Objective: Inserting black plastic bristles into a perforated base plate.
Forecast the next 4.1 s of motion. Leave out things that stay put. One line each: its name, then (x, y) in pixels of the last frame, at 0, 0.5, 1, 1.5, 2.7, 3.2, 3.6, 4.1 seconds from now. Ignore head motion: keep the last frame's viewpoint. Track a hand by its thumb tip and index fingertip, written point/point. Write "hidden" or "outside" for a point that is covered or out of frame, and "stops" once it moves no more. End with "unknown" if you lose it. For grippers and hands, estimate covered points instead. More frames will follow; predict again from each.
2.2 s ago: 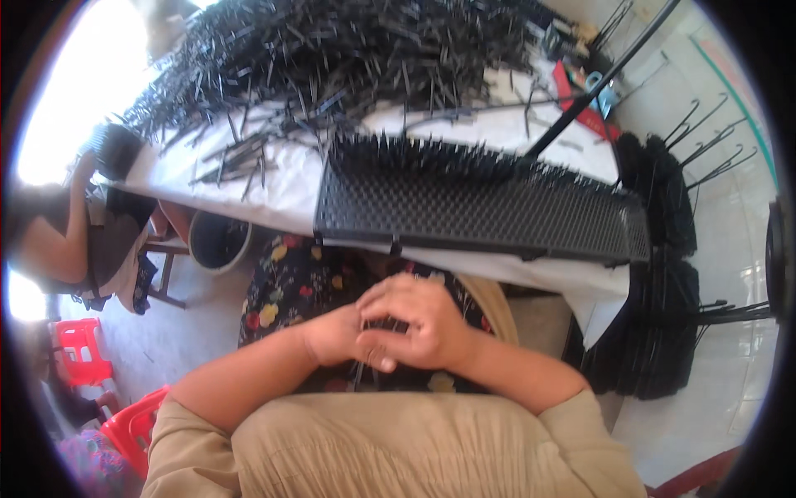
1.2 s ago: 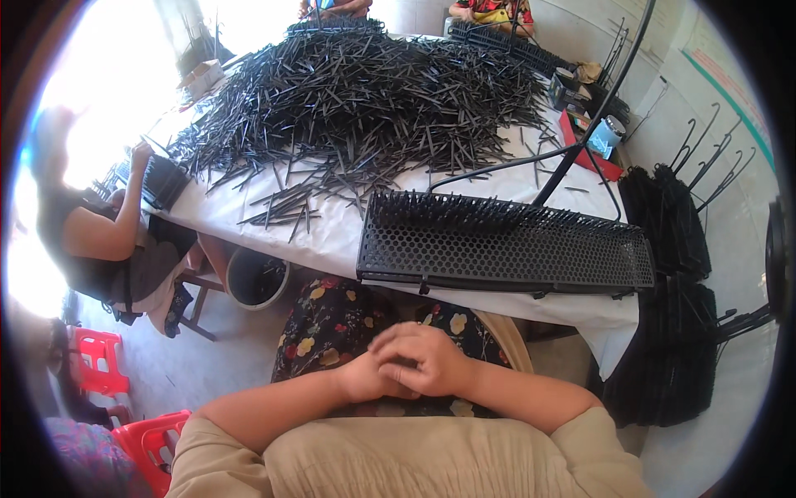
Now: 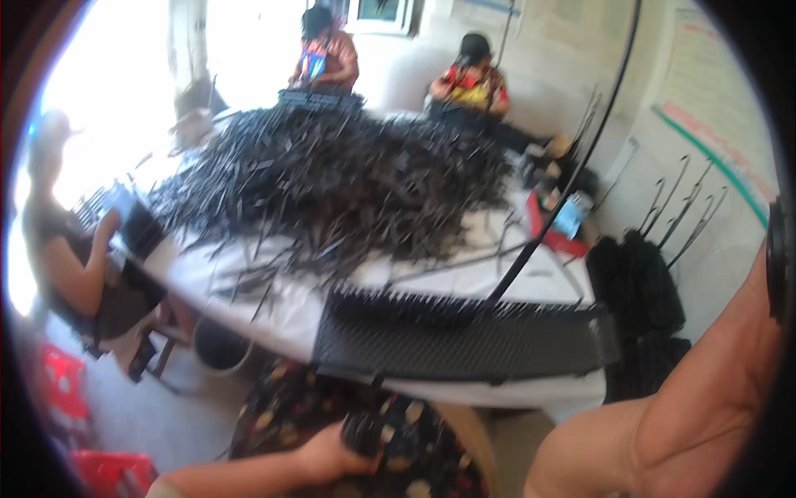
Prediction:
bundle of black plastic bristles: (362, 436) (370, 420) (377, 445) (385, 460) (303, 290) (273, 259) (396, 360) (393, 375)
pinch of black bristles: hidden hidden hidden hidden hidden hidden (432, 355) (499, 306)
left hand: (380, 468)/(382, 446) (386, 453)/(388, 429) (391, 469)/(401, 439) (395, 491)/(392, 455) (289, 301)/(285, 298) (289, 274)/(282, 275) (415, 378)/(419, 372) (406, 392)/(411, 389)
right hand: (653, 486)/(701, 441) (681, 415)/(703, 386) (362, 453)/(362, 417) (371, 454)/(380, 445) (570, 322)/(577, 306) (516, 327)/(524, 310) (431, 366)/(433, 343) (496, 311)/(512, 299)

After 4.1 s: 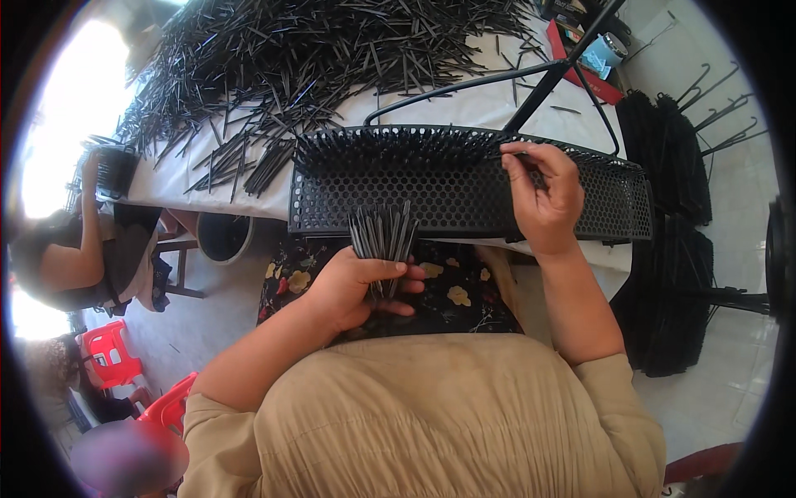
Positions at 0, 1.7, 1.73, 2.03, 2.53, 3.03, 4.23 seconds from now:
bundle of black plastic bristles: (383, 242) (285, 247) (285, 248) (278, 245) (295, 246) (285, 246) (305, 244)
left hand: (399, 262)/(407, 256) (308, 259)/(313, 256) (308, 259)/(312, 256) (303, 256)/(305, 253) (315, 263)/(321, 256) (310, 261)/(315, 247) (326, 260)/(331, 251)
right hand: (505, 159)/(525, 147) (311, 166)/(299, 157) (309, 168)/(297, 159) (304, 178)/(292, 167) (326, 149)/(332, 132) (308, 225)/(302, 190) (329, 165)/(320, 150)

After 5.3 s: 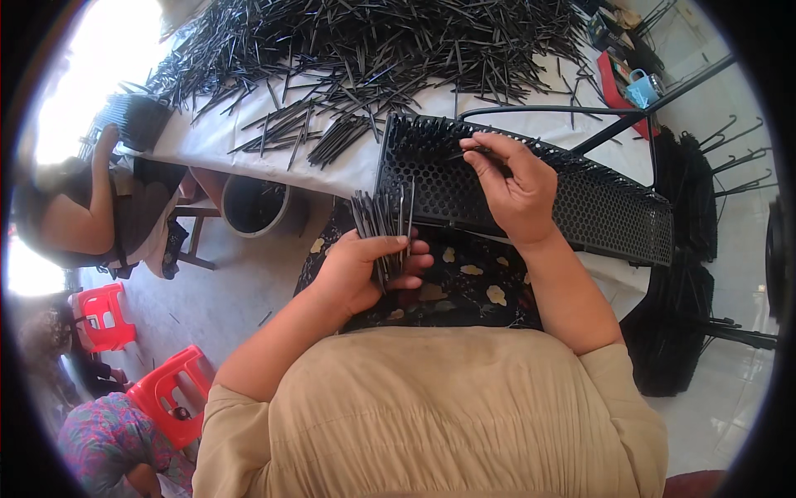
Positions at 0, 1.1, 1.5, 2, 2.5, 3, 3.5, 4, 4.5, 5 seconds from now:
bundle of black plastic bristles: (382, 229) (397, 224) (393, 221) (414, 225) (416, 219) (423, 235) (402, 233) (401, 232) stops
pinch of black bristles: hidden (437, 213) (439, 212) (451, 214) (452, 206) (455, 218) (481, 165) (486, 159) (471, 159) hidden
left hand: (401, 235)/(410, 232) (426, 246)/(427, 235) (423, 242)/(423, 232) (433, 238)/(433, 230) (440, 238)/(442, 229) (439, 257)/(440, 247) (427, 250)/(428, 241) (414, 243)/(432, 237) (419, 238)/(433, 235) (425, 241)/(428, 238)
right hand: (475, 153)/(481, 135) (435, 221)/(435, 190) (438, 214)/(437, 186) (448, 216)/(451, 190) (457, 213)/(455, 187) (454, 226)/(454, 200) (507, 159)/(512, 147) (505, 158)/(509, 146) (480, 162)/(478, 149) (464, 159)/(460, 136)

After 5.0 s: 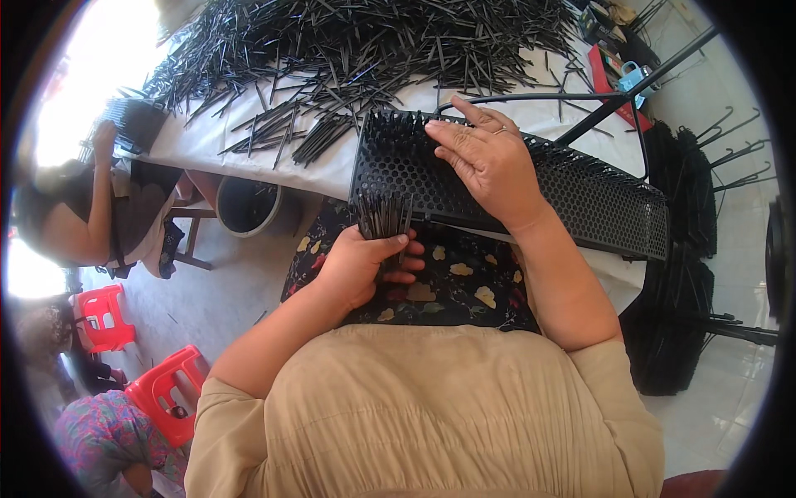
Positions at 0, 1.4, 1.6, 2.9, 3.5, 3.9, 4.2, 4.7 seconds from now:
bundle of black plastic bristles: (384, 222) (395, 221) (393, 216) (406, 218) (414, 224) (433, 237) (420, 227) (420, 235)
pinch of black bristles: hidden hidden hidden hidden hidden (462, 223) (508, 180) (502, 159)
left hand: (405, 235)/(409, 233) (415, 240)/(420, 233) (417, 237)/(422, 232) (432, 234)/(438, 230) (437, 240)/(443, 238) (455, 253)/(463, 245) (442, 247)/(446, 243) (438, 242)/(448, 239)
right hand: (440, 152)/(435, 129) (441, 204)/(443, 176) (468, 176)/(471, 159) (492, 193)/(507, 155) (488, 169)/(495, 157) (469, 234)/(461, 201) (521, 174)/(525, 160) (512, 163)/(514, 149)

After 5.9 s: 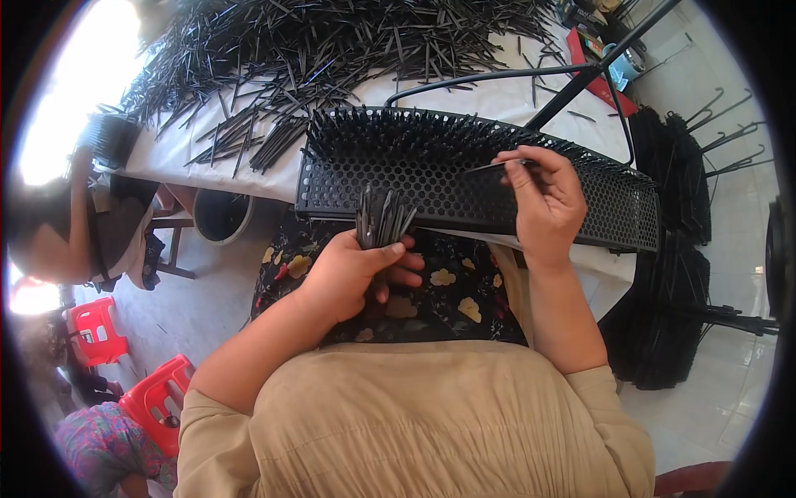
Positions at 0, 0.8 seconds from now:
right hand: (505, 167)/(511, 153) (461, 169)/(461, 135)

